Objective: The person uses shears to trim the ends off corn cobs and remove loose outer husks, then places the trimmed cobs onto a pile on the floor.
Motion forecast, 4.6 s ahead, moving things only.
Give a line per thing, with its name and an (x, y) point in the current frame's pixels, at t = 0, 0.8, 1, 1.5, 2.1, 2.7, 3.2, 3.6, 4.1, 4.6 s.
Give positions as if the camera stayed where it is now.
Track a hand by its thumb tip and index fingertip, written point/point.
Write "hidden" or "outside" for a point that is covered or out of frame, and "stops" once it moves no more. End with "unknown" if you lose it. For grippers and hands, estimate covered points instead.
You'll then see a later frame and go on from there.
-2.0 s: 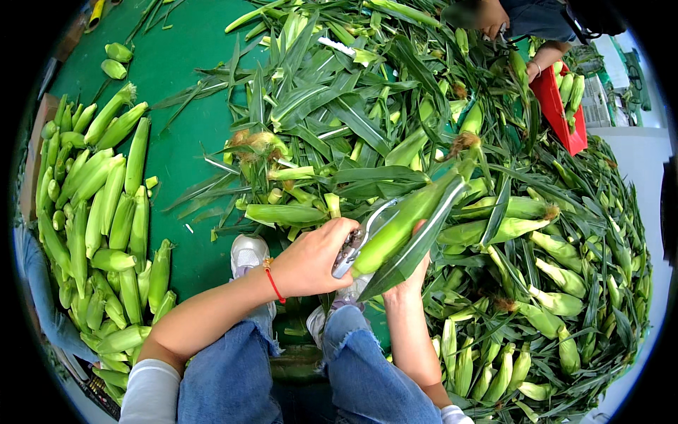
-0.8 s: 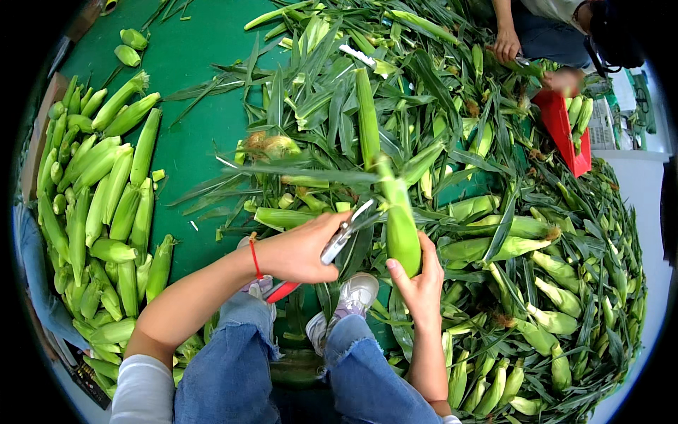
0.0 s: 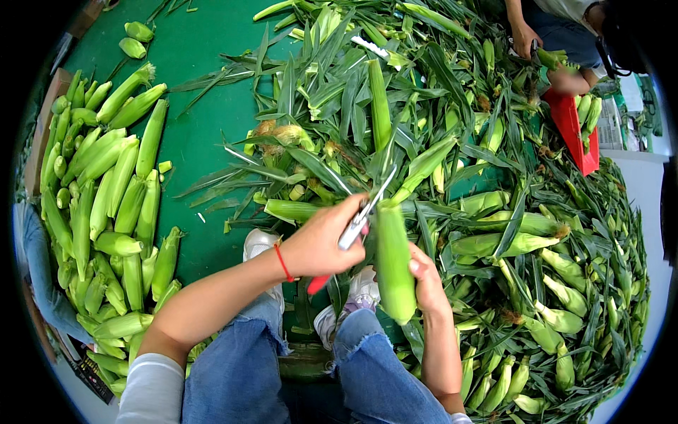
red-handled pruning shears: (355, 225) (355, 202) (344, 192) (326, 210) (347, 237) (366, 261) (343, 274) (343, 252) (323, 198) (353, 247)
green corn cob: (394, 260) (391, 230) (397, 223) (377, 250) hidden hidden hidden hidden hidden hidden
green corn cob: hidden (423, 280) (423, 280) (423, 280) (424, 248) (458, 230) (450, 243) (448, 246) (452, 238) (396, 240)
long green husk piece: hidden hidden hidden hidden hidden hidden hidden hidden (360, 159) (375, 147)
left hand: (358, 248)/(373, 207) (374, 225)/(378, 191) (363, 210)/(372, 177) (356, 252)/(350, 197) (115, 356)/(108, 338) (383, 287)/(388, 263) (349, 297)/(360, 262) (356, 272)/(347, 234) (322, 219)/(320, 177) (346, 260)/(353, 229)
right hand: (407, 262)/(389, 244) (373, 236)/(391, 211) (424, 214)/(399, 200) (413, 231)/(412, 207) (413, 264)/(438, 257) (491, 245)/(463, 205) (465, 246)/(466, 234) (464, 249)/(459, 237) (485, 238)/(451, 209) (396, 274)/(419, 237)

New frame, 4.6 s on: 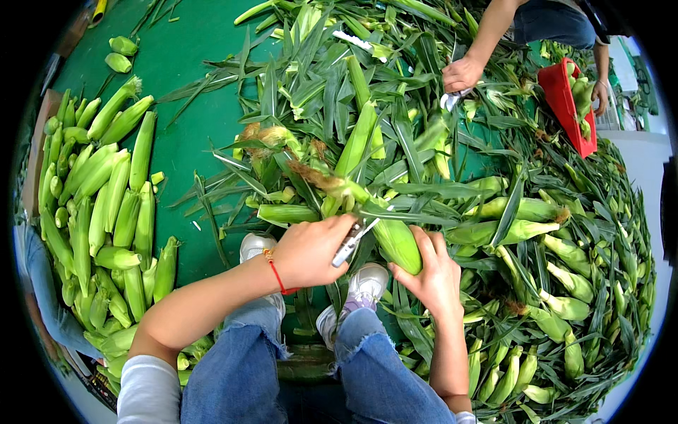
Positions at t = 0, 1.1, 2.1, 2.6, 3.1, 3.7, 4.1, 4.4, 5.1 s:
red-handled pruning shears: (347, 246) (328, 191) (140, 376) (121, 310) (340, 211) (334, 266) (319, 226) (349, 225) (358, 260)
green corn cob: (500, 232) (500, 232) (500, 232) (500, 232) (515, 201) (447, 232) (433, 251) (435, 239) (462, 235)
left hand: (341, 260)/(346, 227) (344, 213)/(355, 183) (138, 392)/(133, 381) (119, 326)/(111, 297) (365, 249)/(362, 202) (342, 300)/(352, 249) (342, 231)/(341, 217) (376, 243)/(367, 213) (369, 284)/(378, 245)
right hand: (394, 271)/(416, 231) (338, 271)/(351, 223) (454, 260)/(438, 253) (485, 232)/(481, 217) (546, 219)/(526, 175) (480, 245)/(471, 222) (485, 252)/(465, 232) (488, 248)/(464, 226) (507, 245)/(489, 226)

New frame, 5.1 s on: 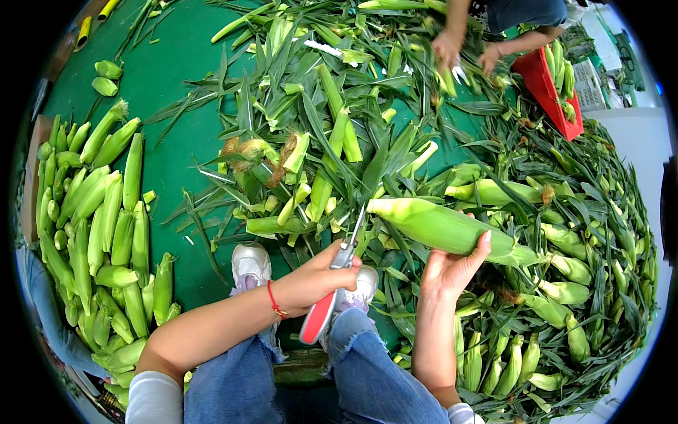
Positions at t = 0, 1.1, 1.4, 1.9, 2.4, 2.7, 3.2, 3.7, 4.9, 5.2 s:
red-handled pruning shears: (341, 261) (327, 244) (306, 225) (321, 204) (317, 201) (308, 203) (317, 199) (308, 202) (153, 347) (132, 390)
green corn cob: (445, 228) (382, 236) (400, 259) (372, 238) (374, 227) (364, 228) (351, 235) (381, 233) (192, 287) (122, 365)
left hand: (352, 283)/(360, 245) (321, 265)/(341, 228) (304, 245)/(315, 213) (339, 220)/(340, 195) (328, 226)/(345, 195) (334, 227)/(333, 192) (334, 223)/(331, 193) (333, 230)/(339, 190) (170, 362)/(153, 332) (122, 374)/(126, 374)
right hand: (490, 233)/(471, 217) (377, 259)/(391, 229) (393, 250)/(388, 227) (349, 262)/(372, 218) (417, 200)/(377, 188) (393, 200)/(364, 190) (357, 228)/(353, 220) (434, 256)/(401, 184) (461, 218)/(445, 184) (473, 231)/(471, 231)

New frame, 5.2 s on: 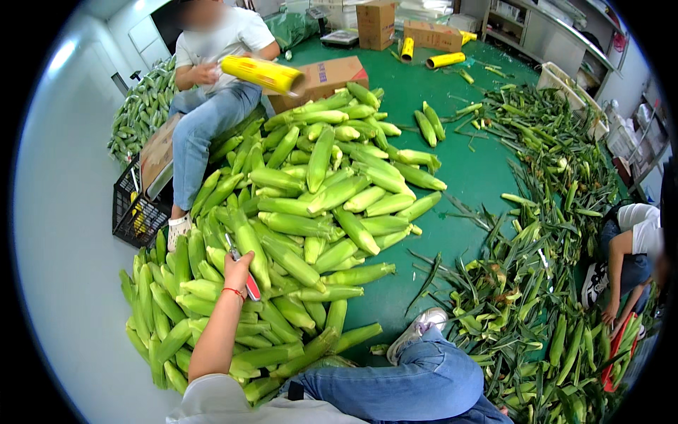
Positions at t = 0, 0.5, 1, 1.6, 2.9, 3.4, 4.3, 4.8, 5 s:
red-handled pruning shears: (239, 265) (295, 272) (394, 263) (471, 276) (397, 269) (331, 271) (524, 333) (492, 340) (499, 327)
green corn cob: hidden hidden hidden hidden hidden hidden (551, 393) (519, 383) (524, 385)
bunch of loose husks and leaves: (509, 286) (509, 286) (509, 286) (517, 277) (552, 250) stops
long green husk piece: (538, 288) (538, 288) (538, 288) (553, 261) hidden hidden hidden hidden hidden
pale green husk leaf: hidden hidden hidden hidden hidden hidden hidden (509, 354) (523, 313)
left hand: (259, 254)/(251, 255) (309, 279)/(297, 263) (407, 273)/(404, 260) (481, 274)/(479, 268) (405, 251)/(406, 253) (326, 246)/(334, 258) (524, 348)/(529, 335) (489, 354)/(496, 338) (492, 340)/(503, 321)
right hand: (517, 407)/(513, 409) (531, 319)/(532, 316) (495, 380)/(484, 383) (521, 298)/(504, 302) (580, 394)/(580, 390) outside (579, 393)/(574, 385) (526, 384)/(521, 380) (540, 392)/(533, 382)

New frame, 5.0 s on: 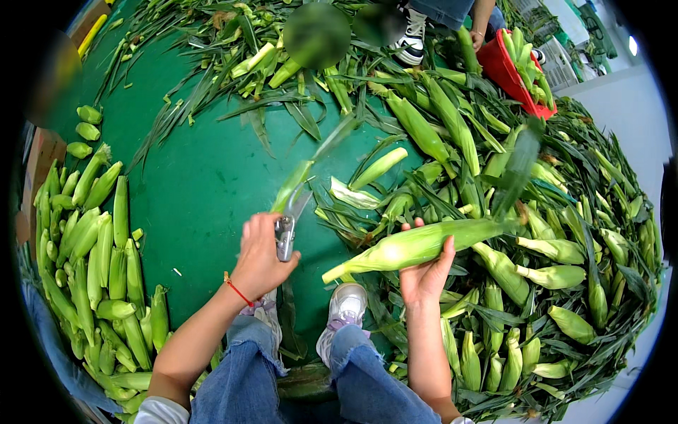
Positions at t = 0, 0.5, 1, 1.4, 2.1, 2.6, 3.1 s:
red-handled pruning shears: (286, 233) (339, 290) (355, 284) (286, 243) (324, 258) (315, 263) (315, 262)
green corn cob: (418, 246) (429, 249) (406, 233) (411, 248) (360, 232) (351, 242) (373, 259)
pale green husk leaf: (291, 189) (275, 191) stops
long green husk piece: hidden hidden hidden (329, 204) (262, 176) stops
left hand: (297, 255)/(281, 222) (356, 299)/(361, 283) (365, 303)/(358, 262) (304, 260)/(298, 230) (327, 283)/(329, 230) (322, 287)/(323, 246) (310, 276)/(318, 239)
right hand: (455, 239)/(431, 226) (459, 253)/(444, 227) (427, 243)/(397, 225) (436, 236)/(405, 214) (371, 270)/(391, 234) (379, 273)/(382, 238) (380, 281)/(380, 249)

